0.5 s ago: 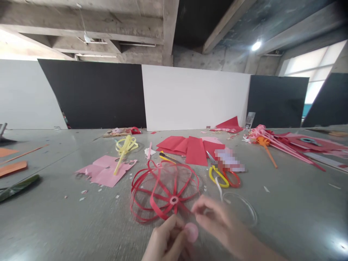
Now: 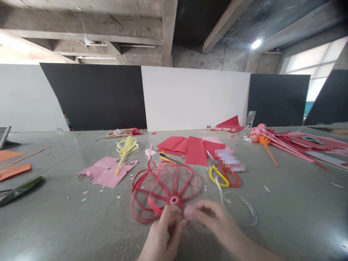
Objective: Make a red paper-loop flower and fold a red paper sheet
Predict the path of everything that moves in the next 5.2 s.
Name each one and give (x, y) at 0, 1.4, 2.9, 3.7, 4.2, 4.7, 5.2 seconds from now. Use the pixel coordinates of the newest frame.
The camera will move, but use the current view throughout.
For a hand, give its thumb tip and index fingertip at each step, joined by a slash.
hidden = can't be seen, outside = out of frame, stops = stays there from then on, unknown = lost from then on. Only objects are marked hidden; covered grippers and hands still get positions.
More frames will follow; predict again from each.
small pink paper circle: (190, 212) (187, 189) (190, 183) (184, 191) (184, 193) (184, 194) (184, 183)
left hand: (183, 222)/(184, 224) (184, 192)/(190, 193) (114, 162)/(106, 173) (179, 193)/(183, 188) (181, 195)/(182, 202) (184, 188)/(182, 196) (183, 178)/(182, 186)
right hand: (191, 210)/(191, 219) (190, 188)/(188, 196) (194, 183)/(195, 192) (191, 187)/(190, 196) (188, 188)/(189, 197) (188, 190)/(188, 198) (236, 193)/(228, 193)

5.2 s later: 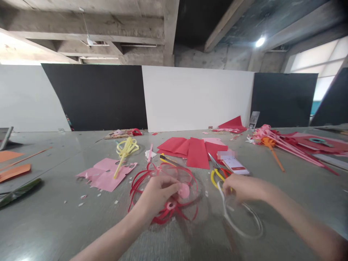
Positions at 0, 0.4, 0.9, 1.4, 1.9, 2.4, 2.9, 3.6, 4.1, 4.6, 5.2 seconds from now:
small pink paper circle: (184, 191) (182, 190) (181, 187) (177, 182) (183, 191) (187, 194) (188, 199) stops
thin white tape roll: (244, 219) (248, 221) (220, 215) (229, 225) (221, 222) stops
left hand: (183, 185)/(182, 193) (181, 185)/(181, 192) (181, 183)/(181, 190) (180, 180)/(178, 185) (183, 190)/(182, 192) (185, 193)/(184, 195) (186, 198)/(187, 203) (187, 197)/(188, 202) (186, 199)/(189, 205) (183, 196)/(188, 200) (189, 196)/(188, 202)
right hand: (240, 200)/(231, 200) (242, 199)/(238, 203) (228, 195)/(209, 199) (196, 197)/(197, 209) (193, 199)/(197, 219) (192, 191)/(197, 206) (191, 200)/(199, 216) (191, 199)/(198, 215) (191, 197)/(199, 216) (190, 195)/(187, 199) (191, 197)/(190, 194)

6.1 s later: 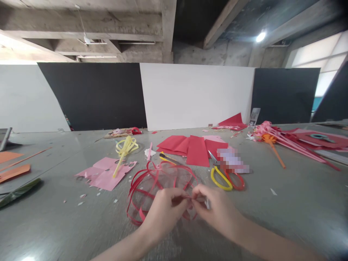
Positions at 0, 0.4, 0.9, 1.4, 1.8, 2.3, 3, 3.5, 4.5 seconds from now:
small pink paper circle: (190, 201) (188, 208) (173, 178) (171, 176) (172, 178) (173, 180) (189, 198) (187, 193) (189, 194)
left hand: (187, 202)/(192, 210) (189, 208)/(191, 214) (177, 174)/(177, 181) (175, 174)/(174, 182) (176, 176)/(176, 183) (178, 177)/(176, 185) (196, 199)/(190, 199) (183, 187)/(187, 184) (183, 197)/(191, 202)
right hand: (196, 201)/(194, 203) (197, 206)/(197, 214) (190, 228)/(183, 224) (221, 196)/(201, 189) (223, 192)/(204, 178) (221, 191)/(206, 169) (191, 193)/(190, 201) (191, 192)/(190, 198) (193, 195)/(189, 201)

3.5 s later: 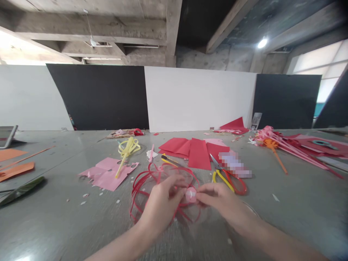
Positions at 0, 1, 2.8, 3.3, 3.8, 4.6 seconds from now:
small pink paper circle: (190, 195) (193, 196) (192, 188) (184, 193) (173, 204) (172, 206)
left hand: (186, 189)/(190, 186) (186, 199)/(194, 205) (105, 158)/(110, 164) (169, 213)/(179, 205) (185, 232)/(180, 229) (184, 235)/(179, 235)
right hand: (195, 195)/(193, 200) (196, 197)/(192, 203) (197, 188)/(195, 194) (189, 191)/(185, 196) (182, 205)/(177, 201) (181, 208)/(183, 214)

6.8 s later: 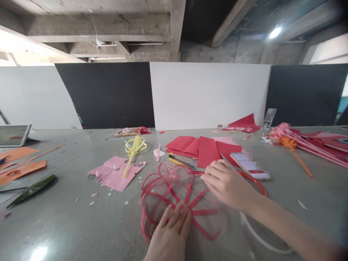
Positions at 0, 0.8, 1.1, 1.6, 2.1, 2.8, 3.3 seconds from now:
left hand: (193, 242)/(194, 215) (194, 225)/(194, 217) (185, 223)/(190, 214) (196, 242)/(191, 217) outside/(190, 214) outside/(193, 214) outside/(195, 218)
right hand: (206, 179)/(202, 182) (209, 175)/(209, 179) (209, 177)/(210, 181) (209, 177)/(209, 181) (209, 176)/(210, 180) (202, 220)/(189, 222) (200, 217)/(188, 221)

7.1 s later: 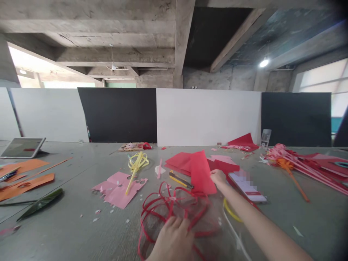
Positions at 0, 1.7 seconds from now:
left hand: (191, 241)/(189, 242) (196, 176)/(197, 171)

